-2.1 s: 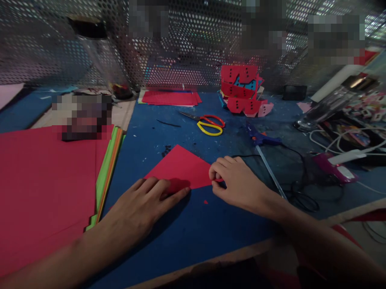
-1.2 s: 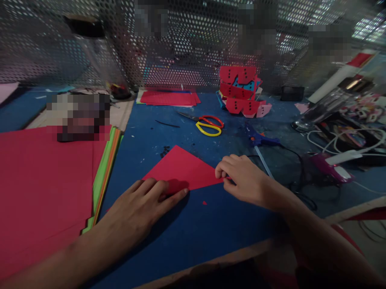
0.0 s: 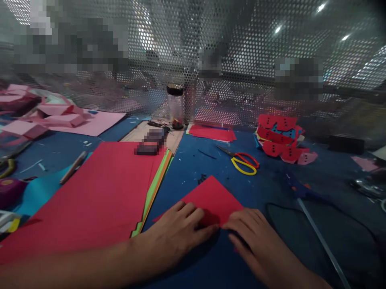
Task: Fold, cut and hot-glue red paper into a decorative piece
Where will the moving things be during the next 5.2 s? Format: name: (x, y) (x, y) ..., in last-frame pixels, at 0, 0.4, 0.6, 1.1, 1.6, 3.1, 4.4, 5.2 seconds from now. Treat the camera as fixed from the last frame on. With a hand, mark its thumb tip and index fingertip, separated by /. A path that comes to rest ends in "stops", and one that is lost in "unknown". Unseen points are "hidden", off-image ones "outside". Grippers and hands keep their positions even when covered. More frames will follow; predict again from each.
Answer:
left hand: (197, 235)/(218, 225) (198, 240)/(218, 227) (198, 240)/(219, 227) (199, 240)/(219, 227) (197, 237)/(218, 227) (199, 219)/(195, 224) (194, 218)/(188, 221) (179, 215)/(173, 219)

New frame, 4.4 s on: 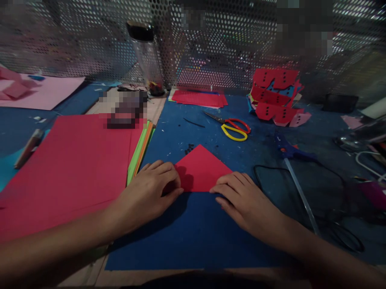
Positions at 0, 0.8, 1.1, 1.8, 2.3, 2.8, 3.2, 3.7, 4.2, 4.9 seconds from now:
left hand: (182, 186)/(176, 190) (167, 186)/(161, 189) (161, 187)/(156, 191) (146, 187)/(141, 190) (150, 195)/(145, 185) (192, 188)/(193, 188) (197, 186)/(193, 186) (196, 186)/(194, 186) (192, 187)/(192, 188) (190, 186)/(188, 189)

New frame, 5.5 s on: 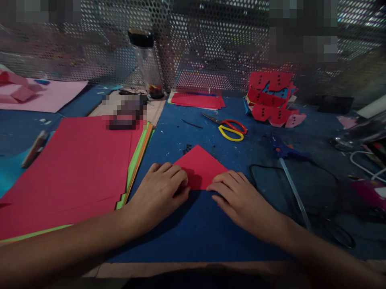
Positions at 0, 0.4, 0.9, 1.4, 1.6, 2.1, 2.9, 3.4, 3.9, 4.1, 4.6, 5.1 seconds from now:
left hand: (187, 185)/(183, 188) (186, 185)/(182, 188) (183, 185)/(181, 189) (179, 184)/(178, 189) (179, 185)/(176, 188) (178, 185)/(174, 189) (175, 185)/(173, 189) (172, 185)/(171, 190) (167, 185)/(165, 189) (167, 186)/(164, 190) (164, 185)/(162, 190) (160, 186)/(156, 190)

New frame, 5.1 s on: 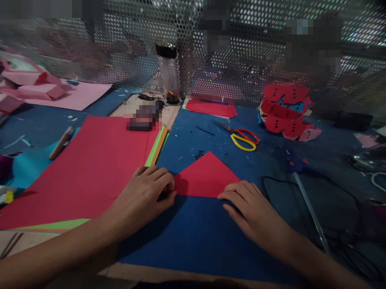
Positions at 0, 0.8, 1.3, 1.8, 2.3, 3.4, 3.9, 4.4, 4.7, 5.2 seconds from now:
left hand: (171, 189)/(168, 192) (168, 188)/(165, 191) (165, 188)/(163, 191) (162, 187)/(162, 189) (155, 186)/(162, 189) (193, 197)/(198, 198) (187, 197)/(204, 196) (186, 196)/(208, 196) stops
right hand: (227, 204)/(219, 200) (228, 204)/(219, 200) (227, 203)/(218, 199) (227, 204)/(219, 200) (227, 204)/(219, 200) (227, 204)/(216, 196) (225, 201)/(219, 199) (228, 194)/(221, 193) (236, 195)/(226, 191) (250, 198)/(231, 189)

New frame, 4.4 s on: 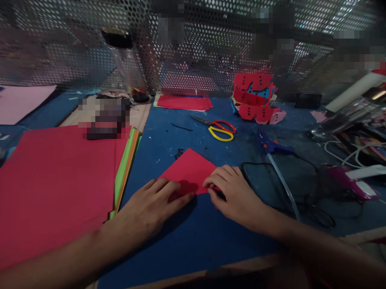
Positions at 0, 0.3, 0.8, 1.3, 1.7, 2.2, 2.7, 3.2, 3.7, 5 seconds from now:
left hand: (169, 201)/(193, 195) (171, 201)/(194, 195) (172, 200)/(194, 195) (173, 201)/(195, 194) (175, 201)/(192, 194) (176, 200)/(187, 193) (175, 201)/(186, 195) (178, 201)/(182, 200) (178, 197)/(178, 198) (175, 194)/(171, 198)
right hand: (212, 188)/(205, 189) (220, 187)/(210, 186) (233, 187)/(214, 183) (240, 185)/(217, 180) (215, 194)/(212, 192) (212, 195)/(210, 195) (210, 193)/(209, 193) (211, 194)/(209, 194) (209, 195)/(209, 195) (209, 191)/(215, 192)

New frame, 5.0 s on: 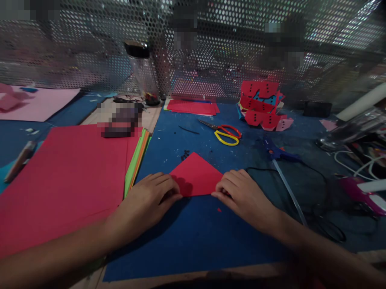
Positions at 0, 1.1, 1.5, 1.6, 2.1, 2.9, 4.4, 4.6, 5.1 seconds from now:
left hand: (180, 193)/(176, 197) (180, 192)/(176, 195) (180, 193)/(176, 196) (180, 193)/(176, 196) (180, 192)/(176, 196) (179, 193)/(175, 196) (148, 193)/(144, 195) (149, 193)/(145, 195) (149, 195)/(148, 197)
right hand: (213, 193)/(219, 194) (219, 190)/(225, 193) (220, 190)/(226, 193) (220, 190)/(226, 193) (223, 190)/(229, 193) (228, 189)/(233, 192) (228, 188)/(235, 192) (229, 188)/(236, 192) (231, 189)/(238, 192)

